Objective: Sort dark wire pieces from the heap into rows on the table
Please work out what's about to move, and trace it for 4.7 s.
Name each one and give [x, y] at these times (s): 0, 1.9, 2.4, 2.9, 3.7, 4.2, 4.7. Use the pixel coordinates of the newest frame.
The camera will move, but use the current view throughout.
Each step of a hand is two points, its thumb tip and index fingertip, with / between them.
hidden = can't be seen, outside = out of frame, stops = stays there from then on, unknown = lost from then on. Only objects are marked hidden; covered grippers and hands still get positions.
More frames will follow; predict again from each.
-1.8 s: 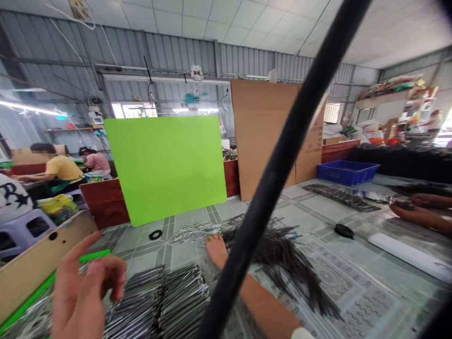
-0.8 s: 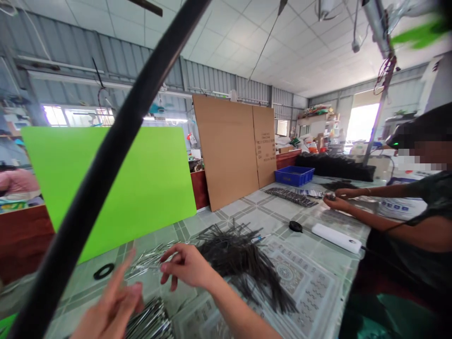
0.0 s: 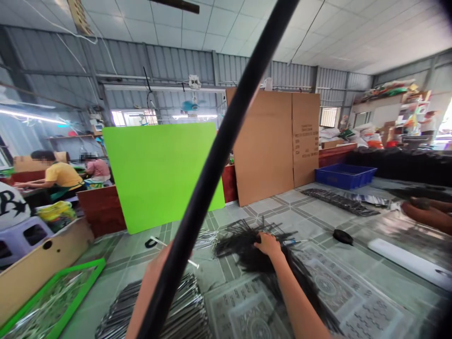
thin silver metal tube: [177, 253] [223, 281] [224, 281] [224, 281] [190, 272] [181, 284] hidden
dark wire piece: hidden [245, 222] [245, 221] [236, 238] [208, 261] hidden hidden
left hand: [181, 251]/[186, 239] [224, 326]/outside unknown
right hand: [257, 243]/[258, 237] [246, 217]/[239, 222] [246, 218]/[239, 222] [236, 224]/[230, 234] [213, 252]/[209, 257] [196, 287]/[185, 298] [186, 302]/[173, 308]

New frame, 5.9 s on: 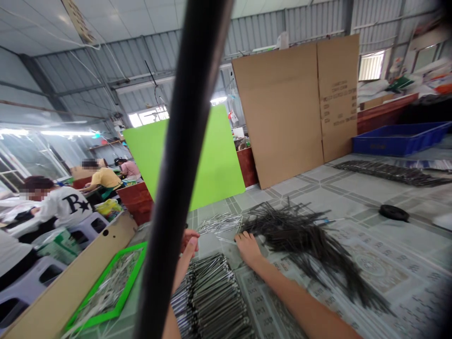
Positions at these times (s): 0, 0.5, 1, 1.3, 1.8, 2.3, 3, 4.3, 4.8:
thin silver metal tube: hidden [228, 229] [223, 219] [216, 241] [209, 228] [211, 224] [213, 226] hidden hidden
dark wire piece: hidden hidden hidden hidden hidden [294, 201] [234, 229] hidden hidden
left hand: [196, 236]/[198, 238] [213, 241]/[214, 229] [217, 234]/[217, 218] [215, 231]/[219, 224] [203, 226]/[208, 214] [175, 224]/[198, 211] [166, 233]/[196, 219] [171, 236]/[185, 246] [164, 238]/[180, 242]
right hand: [240, 242]/[236, 242] [238, 233]/[233, 228] [232, 228]/[228, 217] [248, 219]/[244, 218] [288, 221]/[290, 220] [295, 199]/[295, 200] [232, 233]/[227, 231] [225, 235]/[222, 236] [193, 298]/[195, 300]

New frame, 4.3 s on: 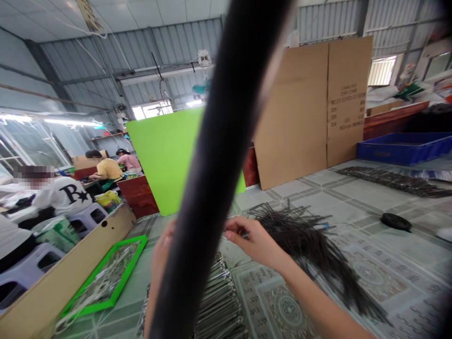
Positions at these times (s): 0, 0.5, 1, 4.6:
left hand: [172, 232]/[185, 243] [164, 234]/[180, 239] [174, 235]/[183, 238] [231, 258]/[228, 220]
right hand: [225, 234]/[223, 235] [189, 294]/[191, 296] [200, 274]/[199, 266] [243, 217]/[241, 211]

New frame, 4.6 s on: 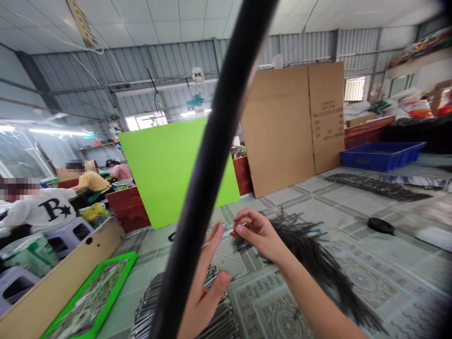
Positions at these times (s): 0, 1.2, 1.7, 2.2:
thin silver metal tube: [227, 234] [208, 254] [204, 252] hidden
dark wire piece: hidden hidden [276, 212] [258, 205]
left hand: [226, 271]/[222, 231] [164, 252]/[183, 242] [155, 249]/[172, 245] [142, 252]/[166, 246]
right hand: [237, 227]/[235, 222] [275, 227]/[275, 227] [275, 213]/[277, 214] [258, 208]/[254, 207]

